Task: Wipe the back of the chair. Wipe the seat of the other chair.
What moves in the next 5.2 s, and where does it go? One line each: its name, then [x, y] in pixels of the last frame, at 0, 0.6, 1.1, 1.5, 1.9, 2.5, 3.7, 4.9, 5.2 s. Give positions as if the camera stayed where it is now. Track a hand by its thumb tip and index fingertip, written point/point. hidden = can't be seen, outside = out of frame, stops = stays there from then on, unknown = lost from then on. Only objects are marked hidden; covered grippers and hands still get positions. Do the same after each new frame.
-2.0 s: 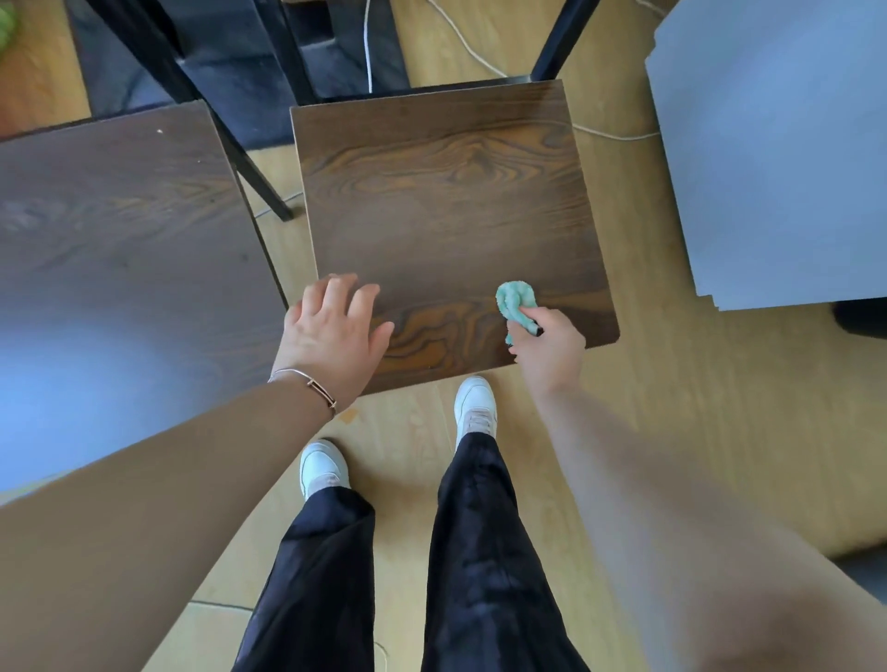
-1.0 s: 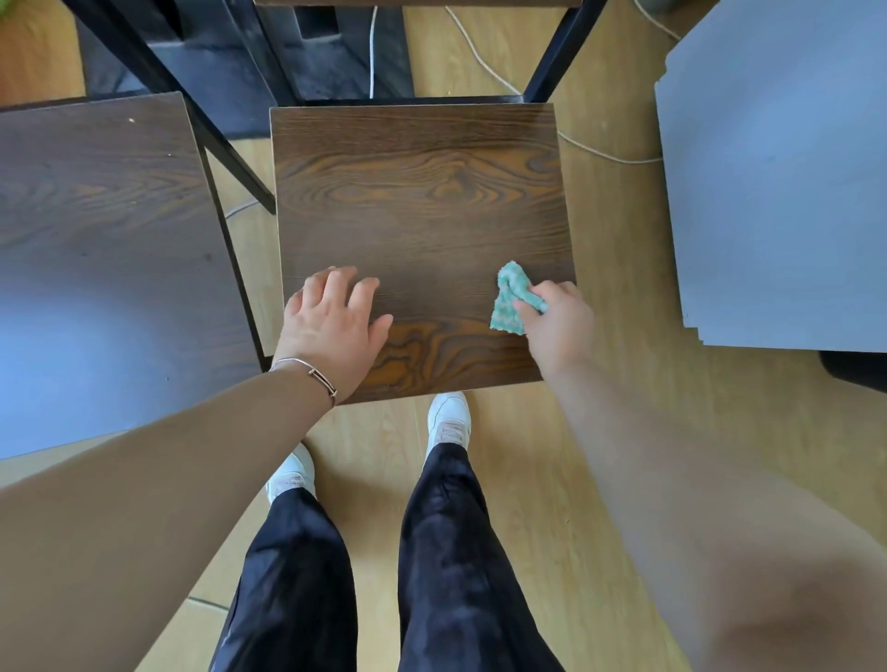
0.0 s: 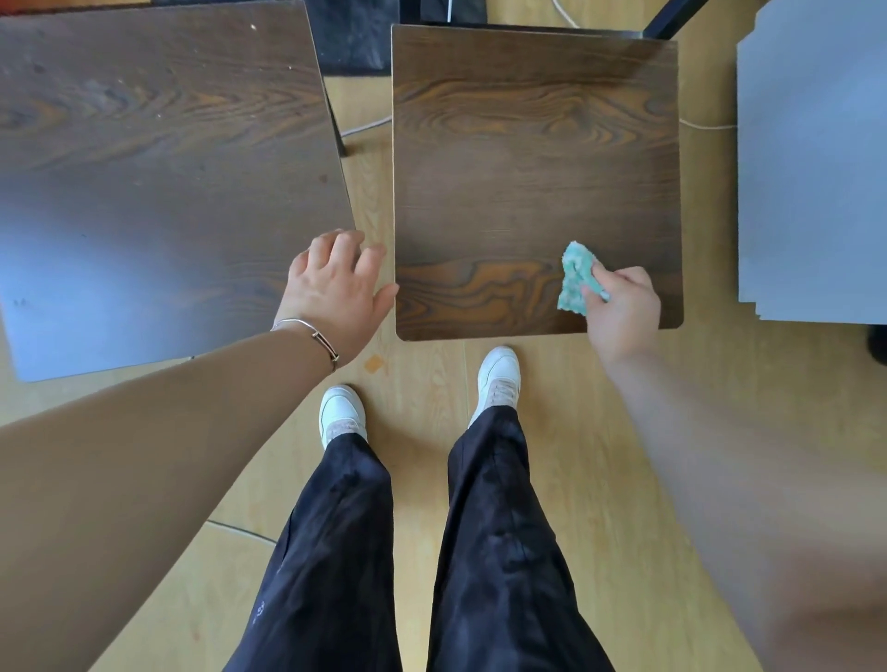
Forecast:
green and white striped cloth: [579, 278] [406, 313] [385, 387] [238, 250] [104, 187] [65, 190] [125, 229] [22, 52] [155, 227]
left hand: [388, 286]/[372, 250] [327, 297]/[314, 255] [267, 305]/[247, 263] [151, 275]/[125, 232] [47, 236]/[33, 192] [15, 196]/[21, 206] [48, 260]/[35, 272] outside [69, 267]/[69, 274]
right hand: [594, 291]/[595, 268] [427, 319]/[419, 304] [415, 389]/[390, 370] [265, 247]/[254, 231] [143, 187]/[142, 179] [91, 162]/[92, 138] [184, 217]/[218, 232] [169, 53]/[165, 40] [268, 254]/[257, 247]

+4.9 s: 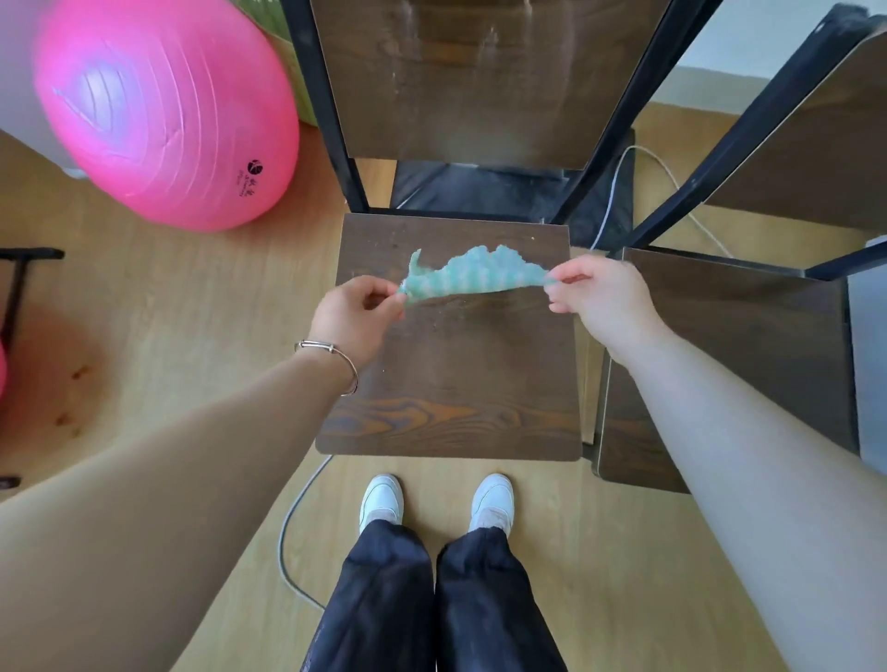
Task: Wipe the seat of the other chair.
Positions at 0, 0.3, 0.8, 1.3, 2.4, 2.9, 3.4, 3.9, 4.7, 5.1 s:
green and white striped cloth: [475, 276] [465, 366] [457, 347] [453, 347] [352, 230] [347, 277] [326, 440] [387, 236] [358, 337] [366, 436]
left hand: [400, 293]/[402, 302] [404, 384]/[404, 389] [399, 344]/[382, 332] [381, 381]/[367, 334] [309, 340]/[281, 305] [284, 336]/[268, 299] [302, 351]/[290, 313] [320, 279]/[305, 247] [329, 289]/[318, 257] [354, 311]/[344, 278]
right hand: [552, 285]/[548, 276] [533, 398]/[527, 392] [519, 339]/[532, 344] [501, 348]/[503, 347] [357, 227]/[354, 214] [349, 290]/[346, 275] [316, 449]/[349, 456] [392, 235]/[394, 219] [357, 340]/[360, 342] [367, 445]/[374, 447]

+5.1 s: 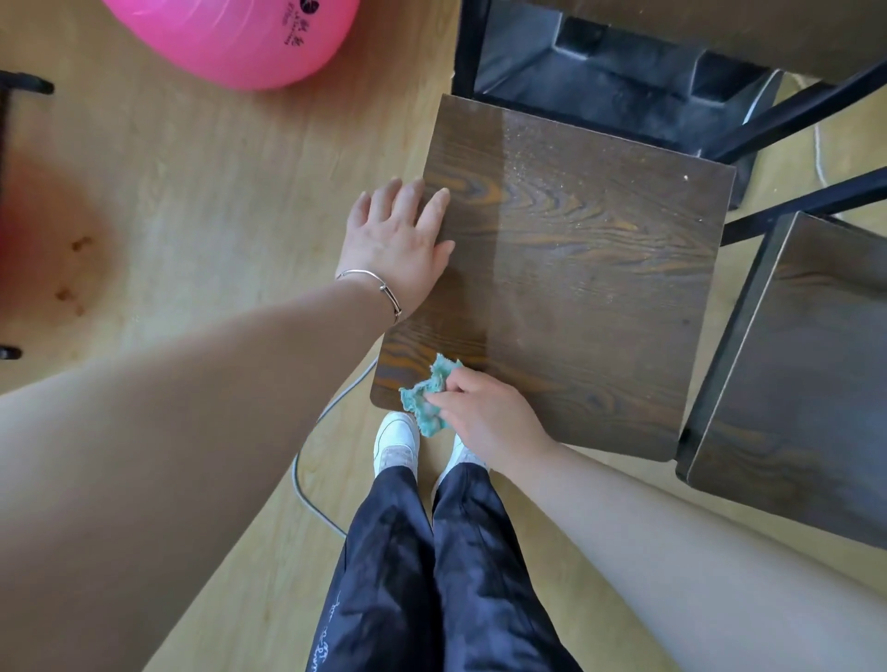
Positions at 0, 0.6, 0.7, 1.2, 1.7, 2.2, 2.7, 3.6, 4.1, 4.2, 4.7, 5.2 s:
green and white striped cloth: [432, 395] [512, 118] [509, 126] [475, 338] [473, 377] [540, 122] [544, 278] [519, 338] [577, 140] [602, 137] [576, 317] [564, 429]
left hand: [446, 238]/[436, 189] [453, 189]/[436, 139] [451, 191]/[437, 141] [451, 250]/[440, 199] [468, 270]/[459, 221] [493, 222]/[486, 170] [491, 243]/[484, 190] [503, 279]/[500, 225] [538, 220]/[533, 167] [542, 224]/[539, 172] [562, 262]/[564, 208] [549, 303]/[551, 251]
right hand: [435, 406]/[440, 408] [516, 118]/[520, 107] [511, 136]/[512, 130] [474, 343]/[490, 361] [479, 377]/[499, 396] [547, 131]/[546, 119] [549, 299]/[541, 278] [525, 345]/[533, 358] [587, 141]/[583, 138] [612, 140]/[607, 133] [580, 329]/[584, 338] [573, 444]/[571, 447]

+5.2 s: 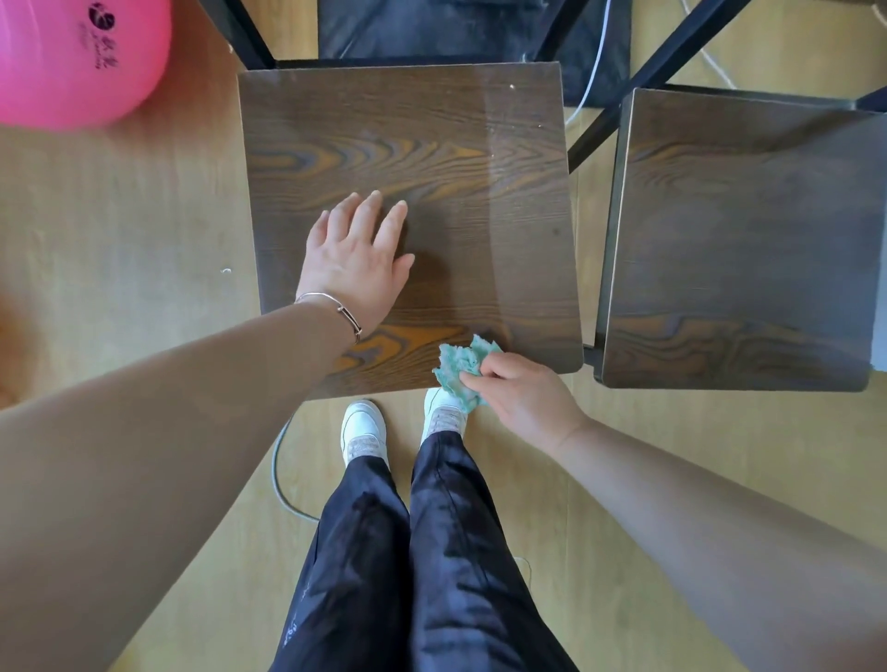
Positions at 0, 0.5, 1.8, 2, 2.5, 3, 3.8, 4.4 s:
green and white striped cloth: [466, 370] [434, 158] [503, 344] [501, 352] [501, 113] [541, 96] [546, 350] [420, 356]
left hand: [405, 252]/[392, 200] [393, 197]/[374, 150] [443, 268]/[433, 213] [438, 275]/[428, 219] [436, 223]/[420, 171] [437, 209]/[422, 158] [444, 294]/[441, 240] [299, 306]/[289, 249]
right hand: [471, 381]/[484, 385] [443, 171]/[444, 174] [519, 369]/[505, 349] [516, 377]/[503, 356] [506, 126]/[503, 124] [557, 111]/[546, 102] [553, 373]/[544, 353] [422, 378]/[417, 355]

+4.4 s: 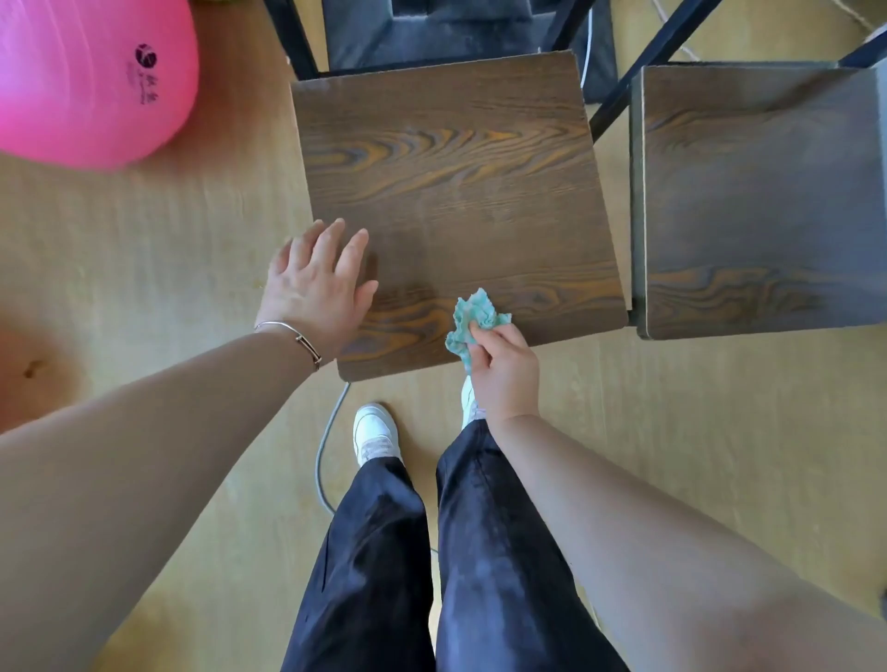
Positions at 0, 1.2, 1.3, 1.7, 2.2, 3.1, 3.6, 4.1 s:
green and white striped cloth: [475, 327] [550, 123] [567, 92] [563, 61] [489, 70] [331, 192] [379, 362] [556, 150]
left hand: [369, 283]/[354, 232] [382, 242]/[361, 194] [398, 222]/[377, 175] [452, 132]/[431, 85] [391, 153]/[367, 113] [280, 224]/[245, 184] [321, 271]/[295, 227] [379, 261]/[352, 216]
right hand: [479, 348]/[472, 327] [563, 114]/[559, 105] [587, 76]/[580, 71] [578, 43]/[579, 47] [493, 71]/[501, 51] [338, 199]/[326, 191] [396, 375]/[385, 375] [573, 138]/[571, 131]

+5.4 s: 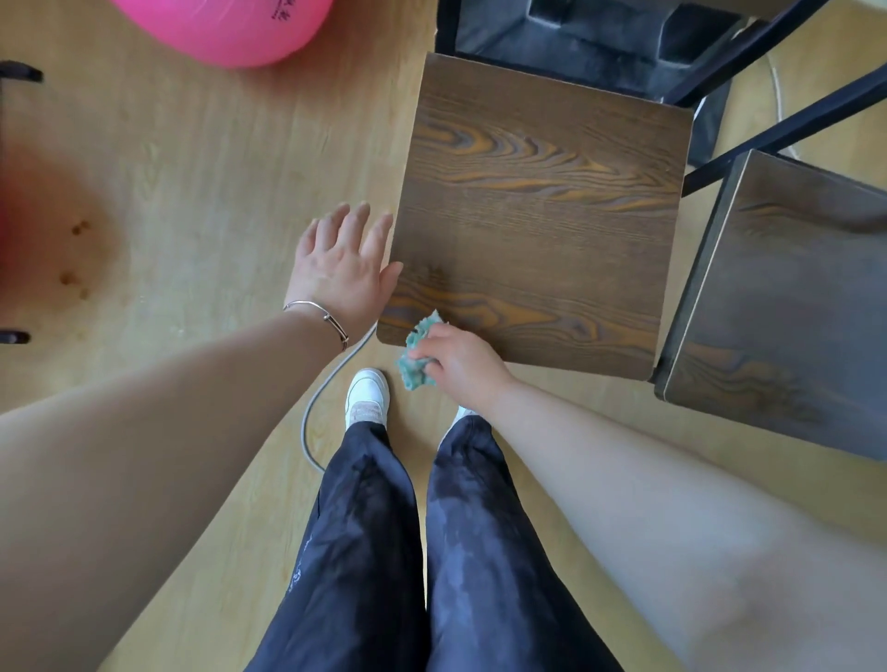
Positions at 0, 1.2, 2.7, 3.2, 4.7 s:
green and white striped cloth: [420, 351] [536, 269] [585, 252] [573, 254] [529, 224]
left hand: [393, 261]/[378, 213] [494, 234]/[486, 196] [533, 275]/[527, 245] [501, 311]/[523, 272] [454, 225]/[457, 167]
right hand: [431, 364]/[412, 357] [564, 248]/[562, 246] [651, 276]/[666, 264] [633, 290]/[618, 248] [528, 248]/[526, 215]

